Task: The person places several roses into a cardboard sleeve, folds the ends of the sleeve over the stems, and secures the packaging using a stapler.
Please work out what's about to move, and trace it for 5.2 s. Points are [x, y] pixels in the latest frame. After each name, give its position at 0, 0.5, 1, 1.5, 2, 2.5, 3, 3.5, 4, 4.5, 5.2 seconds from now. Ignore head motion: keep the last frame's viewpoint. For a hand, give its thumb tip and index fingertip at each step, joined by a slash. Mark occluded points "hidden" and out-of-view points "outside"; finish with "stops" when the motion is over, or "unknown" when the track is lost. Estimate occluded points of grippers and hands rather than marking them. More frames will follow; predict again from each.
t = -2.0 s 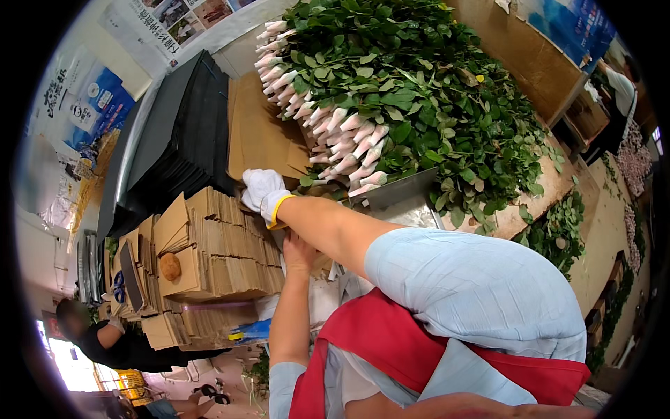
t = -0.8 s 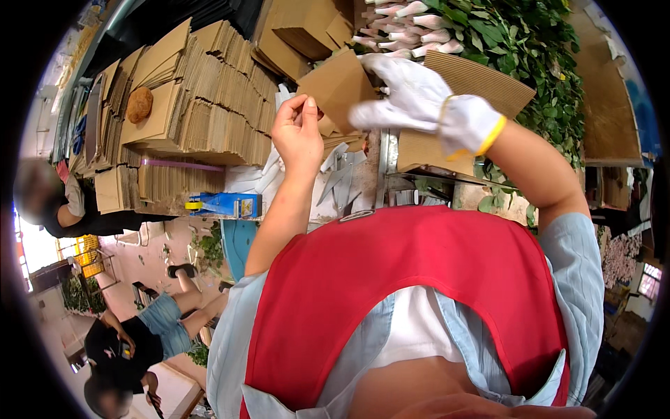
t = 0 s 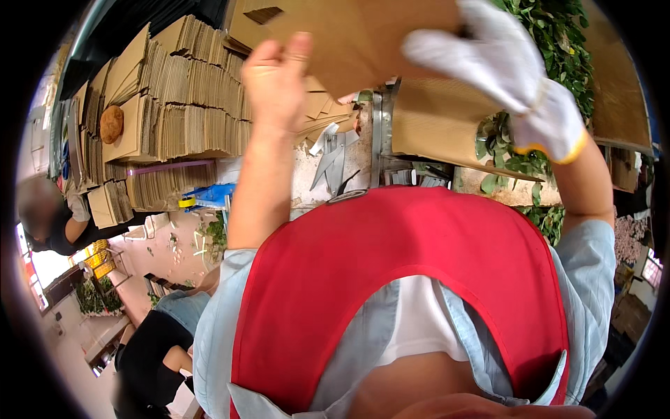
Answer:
large corrugated cardboard sheet: [445, 117] [424, 121] [412, 135] [424, 138] [414, 119] [427, 142] [414, 128] [422, 127] [422, 120] [432, 119] [432, 119]
small flat cardboard square: [366, 37] [430, 128] [477, 129] [410, 131] [409, 134] [402, 122] stops
pink rose with leafy stem: hidden hidden hidden hidden hidden hidden [523, 67] outside [558, 73] [444, 158] [428, 150]
left hand: [298, 38]/[305, 38] [380, 141]/[387, 117] [374, 154]/[381, 126] [389, 153]/[400, 125] [394, 157]/[404, 120] [385, 165]/[401, 127] [382, 159]/[389, 148] [384, 156]/[389, 149] [377, 152]/[384, 147] [384, 159]/[389, 147] [385, 165]/[394, 150]
right hand: [438, 47]/[423, 14] [423, 142]/[416, 122] [480, 149]/[480, 139] [402, 133]/[418, 146] [432, 182]/[436, 172] [447, 107]/[463, 111] [576, 88]/[570, 72] unknown

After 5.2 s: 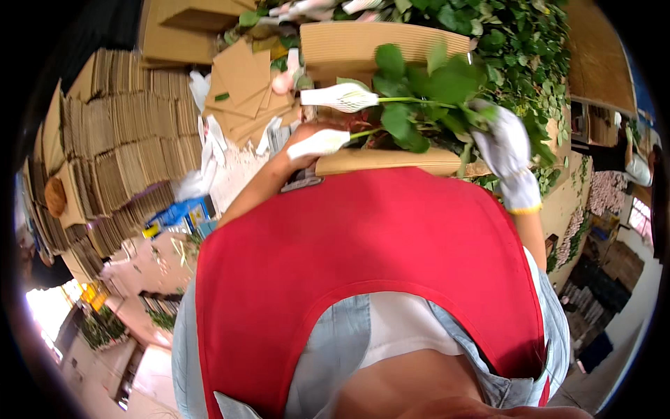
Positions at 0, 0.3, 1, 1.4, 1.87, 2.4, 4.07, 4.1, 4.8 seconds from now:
pink rose with leafy stem: [414, 101] [403, 98] [387, 106] [387, 100] [399, 97] [367, 113] [399, 120] stops
left hand: [340, 148]/[347, 130] [338, 149]/[343, 130] [338, 142]/[349, 117] [342, 141]/[350, 117] [341, 150]/[349, 125] [325, 150]/[329, 123] [339, 134]/[344, 106] [338, 135]/[343, 107] [336, 125]/[339, 94]
right hand: [482, 125]/[478, 114] [460, 116]/[461, 106] [393, 113]/[388, 102] [379, 110]/[367, 86] [410, 131]/[426, 126] [356, 117]/[355, 102] outside outside unknown

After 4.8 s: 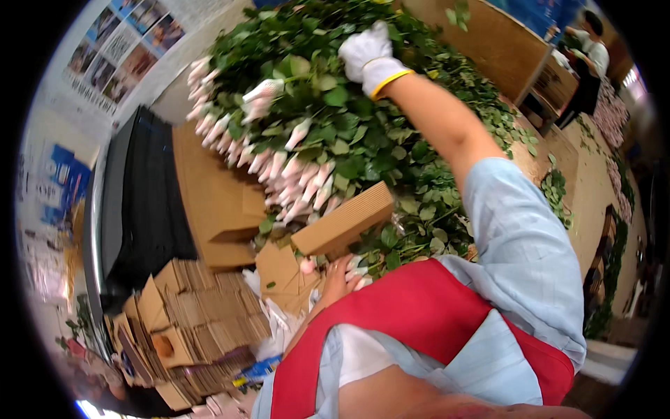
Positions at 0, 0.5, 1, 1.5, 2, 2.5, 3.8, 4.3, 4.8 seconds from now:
pink rose with leafy stem: hidden [314, 70] [310, 19] [383, 13] [392, 246] stops
pink rose with leafy stem: hidden hidden hidden hidden hidden [333, 62] [254, 173] [384, 235] hidden
right hand: [354, 53]/[352, 51] [329, 51]/[328, 49] [327, 35]/[335, 23] [409, 53]/[391, 37] [406, 171]/[412, 164] [343, 73]/[332, 63] [312, 111]/[309, 105] [372, 188]/[372, 182] [274, 91]/[273, 86]

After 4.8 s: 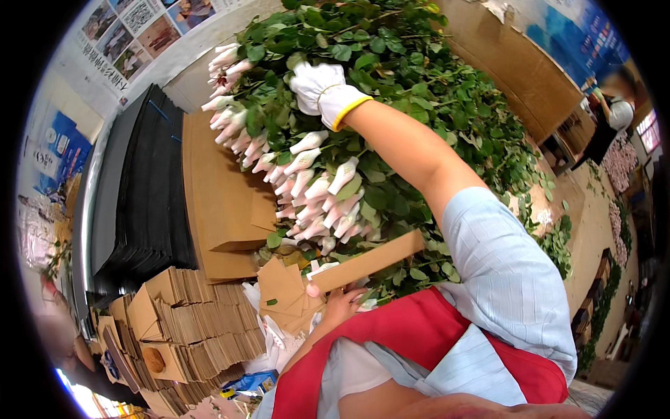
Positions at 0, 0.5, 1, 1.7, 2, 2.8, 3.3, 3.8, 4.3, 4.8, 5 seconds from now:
pink rose with leafy stem: [288, 89] [403, 204] [385, 269] [379, 269] stops
bunch of white foam bud nets: hidden hidden [371, 285] [365, 286] [307, 297] hidden hidden hidden hidden hidden hidden
white foam bud net: hidden hidden hidden [372, 308] [372, 308] [372, 308] [372, 308] [372, 308] [309, 317] hidden hidden
left hand: [360, 301]/[365, 289] [359, 291]/[356, 268] [367, 287]/[363, 267] [355, 281]/[352, 281] [304, 306]/[302, 303] [326, 331]/[319, 333] [319, 344]/[303, 342] [334, 327]/[324, 325] [318, 325]/[310, 320] [367, 300]/[363, 279] [370, 300]/[375, 282]
right hand: [306, 95]/[305, 89] [453, 187]/[442, 186] [394, 277]/[388, 267] [403, 299]/[382, 287] [396, 300]/[377, 287] [394, 301]/[378, 286] [395, 302]/[381, 286] [393, 303]/[381, 286] [395, 301]/[380, 286] [381, 273]/[373, 262] [418, 278]/[412, 261]

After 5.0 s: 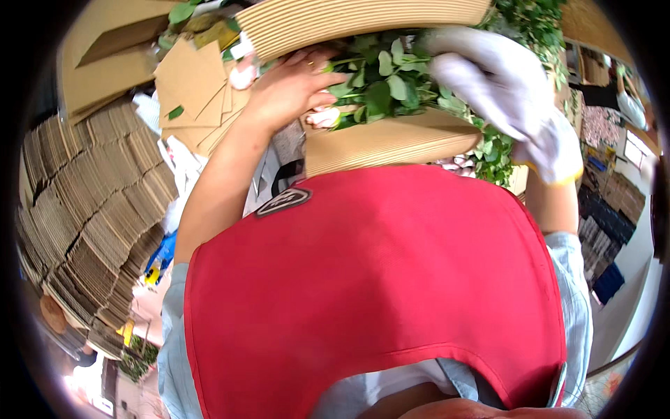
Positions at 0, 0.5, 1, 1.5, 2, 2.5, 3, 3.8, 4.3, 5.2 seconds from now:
pink rose with leafy stem: [382, 105] [371, 98] [492, 53] [647, 203] [516, 93] [530, 120] hidden hidden hidden hidden
pink rose with leafy stem: [382, 89] [382, 89] [382, 89] [382, 89] [382, 89] [382, 89] [382, 89] [382, 89] [380, 109] [378, 110]
pink rose with leafy stem: [382, 68] [382, 68] [382, 68] [382, 68] [382, 68] [382, 68] [382, 68] [382, 68] [374, 83] [376, 89]
pink rose with leafy stem: [360, 56] [360, 56] [360, 56] [360, 56] [360, 56] [360, 56] [360, 56] [360, 56] [375, 56] [367, 59]
left hand: [332, 103]/[344, 77] [313, 96]/[322, 71] [317, 95]/[324, 73] [321, 88]/[323, 72] [512, 170]/[544, 144] [511, 191]/[541, 161] [321, 163]/[315, 149] [332, 131]/[339, 107] [337, 133]/[344, 117] [340, 116]/[338, 87]
right hand: [441, 85]/[433, 55] [443, 97]/[445, 96] [509, 110]/[510, 100] [640, 209]/[646, 203] [531, 88]/[526, 67] [559, 127]/[562, 109] [546, 167]/[552, 147] [442, 83]/[428, 66] [364, 63]/[364, 45] [353, 62]/[343, 46]

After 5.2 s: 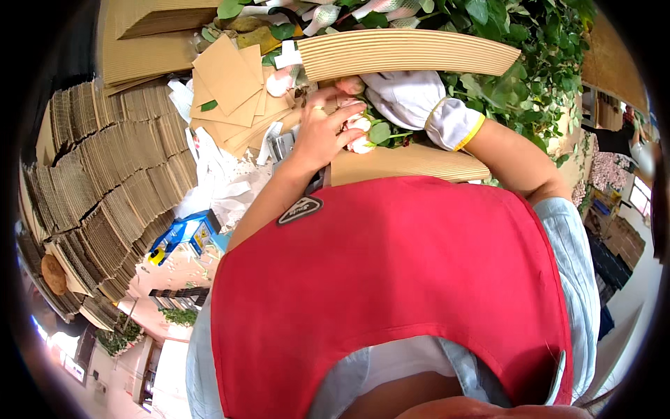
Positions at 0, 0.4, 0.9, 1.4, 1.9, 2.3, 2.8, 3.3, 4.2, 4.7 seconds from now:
large corrugated cardboard sheet: [406, 105] [406, 105] [406, 105] [406, 105] [399, 110] [387, 80] stops
left hand: [361, 136]/[363, 109] [358, 134]/[360, 106] [353, 135]/[360, 104] [354, 128]/[356, 104] [349, 110]/[348, 90] [345, 110]/[345, 85] [347, 116]/[345, 90] [345, 120]/[344, 93] [344, 112]/[343, 86] [338, 108]/[338, 81]
right hand: [379, 87]/[372, 71] [392, 125]/[397, 110] [379, 143]/[387, 138] [371, 128]/[378, 124] [389, 74]/[392, 49] outside unknown

